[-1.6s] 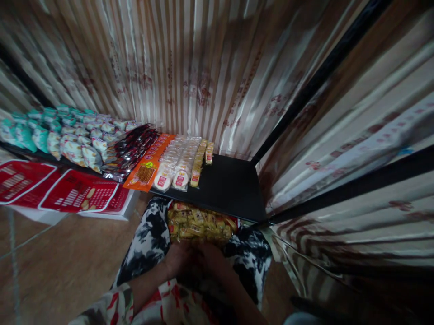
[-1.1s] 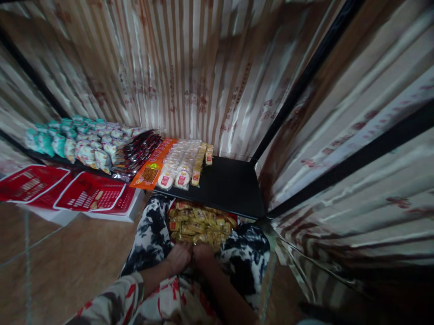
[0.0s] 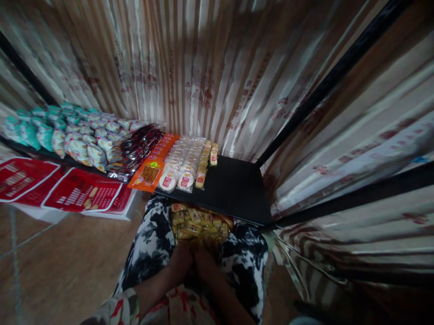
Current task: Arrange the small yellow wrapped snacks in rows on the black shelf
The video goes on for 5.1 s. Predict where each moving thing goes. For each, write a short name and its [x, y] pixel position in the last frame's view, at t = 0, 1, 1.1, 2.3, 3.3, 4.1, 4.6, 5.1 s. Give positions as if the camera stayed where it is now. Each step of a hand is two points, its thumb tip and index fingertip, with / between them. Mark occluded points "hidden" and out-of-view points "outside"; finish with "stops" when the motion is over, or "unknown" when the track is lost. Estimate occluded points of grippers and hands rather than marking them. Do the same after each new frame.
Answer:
small yellow wrapped snack: hidden hidden hidden [194, 219] [198, 217] [212, 207] [213, 204] [217, 200]
left hand: [184, 257]/[189, 250] [187, 261]/[188, 259] [187, 259]/[188, 258] [187, 218]/[190, 214] [195, 219]/[195, 213] [205, 218]/[209, 207] [209, 212]/[208, 201] [212, 199]/[220, 193]
right hand: [194, 257]/[187, 250] [196, 260]/[192, 258] [196, 260]/[191, 259] [200, 223]/[194, 214] [202, 222]/[203, 213] [212, 209]/[206, 204] [216, 203]/[210, 200] [221, 199]/[220, 190]

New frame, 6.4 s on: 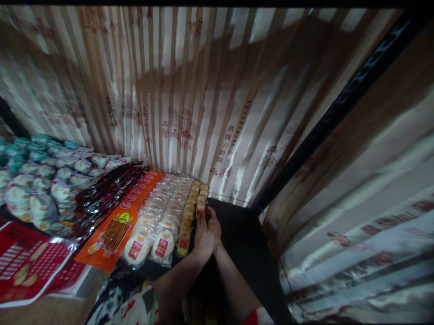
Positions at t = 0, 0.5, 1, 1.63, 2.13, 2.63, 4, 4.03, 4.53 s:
small yellow wrapped snack: hidden hidden hidden hidden hidden hidden [173, 320] [175, 319] [194, 268]
right hand: [206, 218]/[204, 209] [195, 221]/[191, 212] [211, 205]/[209, 200] [217, 211]/[210, 208] [211, 303]/[204, 295] outside outside/[174, 320] outside/[175, 318] [196, 283]/[197, 266]

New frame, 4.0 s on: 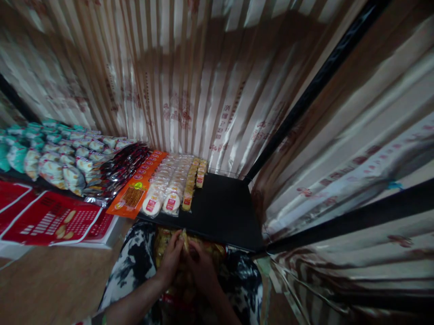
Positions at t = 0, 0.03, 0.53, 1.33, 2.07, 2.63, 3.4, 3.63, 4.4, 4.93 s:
small yellow wrapped snack: [185, 240] [186, 239] [199, 211] [203, 189] [201, 184] stops
left hand: [181, 237]/[182, 231] [182, 236]/[182, 230] [195, 216]/[193, 207] [206, 202]/[205, 193] [205, 194]/[204, 187] [203, 193]/[203, 187] [182, 256]/[188, 248] [183, 255]/[189, 244] [192, 249]/[194, 250] [188, 247]/[192, 249]
right hand: [187, 250]/[185, 242] [188, 248]/[186, 240] [200, 220]/[200, 212] [205, 192]/[205, 189] [203, 187]/[204, 183] [203, 189]/[204, 182] [198, 258]/[192, 248] [200, 258]/[193, 245] [199, 255]/[194, 246] [195, 253]/[195, 244]

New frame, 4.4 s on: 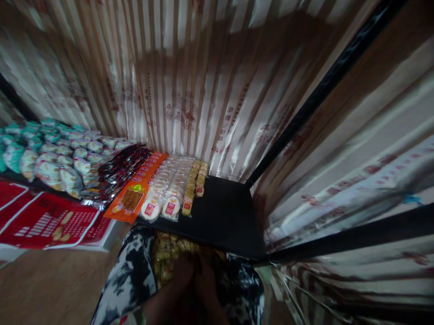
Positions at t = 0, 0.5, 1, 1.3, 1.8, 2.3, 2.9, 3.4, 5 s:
small yellow wrapped snack: hidden hidden [192, 250] [193, 238] [208, 226] [203, 198] [199, 191] stops
left hand: [190, 255]/[192, 255] [186, 253]/[191, 254] [186, 248]/[188, 241] [187, 241]/[185, 240] [192, 243]/[191, 237] [205, 212]/[202, 203] [203, 202]/[200, 196] [203, 203]/[200, 196] [185, 257]/[189, 248]
right hand: [198, 261]/[193, 251] [193, 260]/[194, 249] [198, 250]/[197, 244] [201, 246]/[204, 237] [209, 230]/[210, 221] [204, 202]/[205, 194] [201, 194]/[203, 186] [202, 195]/[202, 189] [193, 255]/[187, 244]

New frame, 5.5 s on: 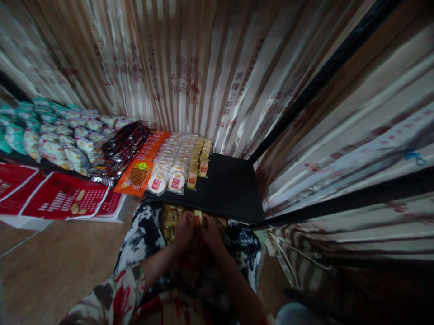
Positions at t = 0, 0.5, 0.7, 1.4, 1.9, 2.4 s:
small yellow wrapped snack: [197, 218] [199, 229] [198, 222] [211, 196] [206, 177] [203, 173]
right hand: [201, 224]/[199, 215] [203, 233]/[200, 225] [205, 226]/[203, 221] [213, 195]/[216, 187] [208, 178]/[208, 172] [207, 178]/[210, 169]

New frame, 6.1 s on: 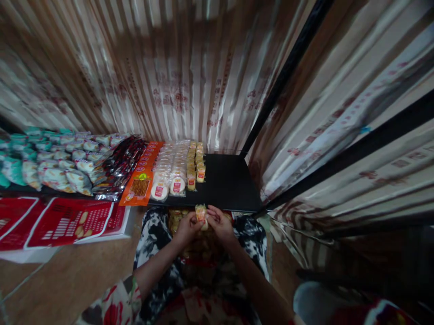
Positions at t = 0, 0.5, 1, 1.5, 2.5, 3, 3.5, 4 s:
small yellow wrapped snack: [201, 217] [205, 209] [205, 183] [202, 180] stops
left hand: [202, 222]/[202, 217] [200, 215]/[199, 206] [207, 201]/[207, 190] [208, 191]/[206, 184] [207, 222]/[213, 221] [209, 248]/[209, 239] [203, 235]/[204, 223] [202, 232]/[202, 228]
right hand: [206, 215]/[207, 208] [207, 212]/[209, 206] [207, 187]/[208, 183] [207, 182]/[206, 178] [214, 213]/[209, 211] [214, 236]/[210, 237] [210, 229]/[208, 221] [211, 220]/[208, 221]

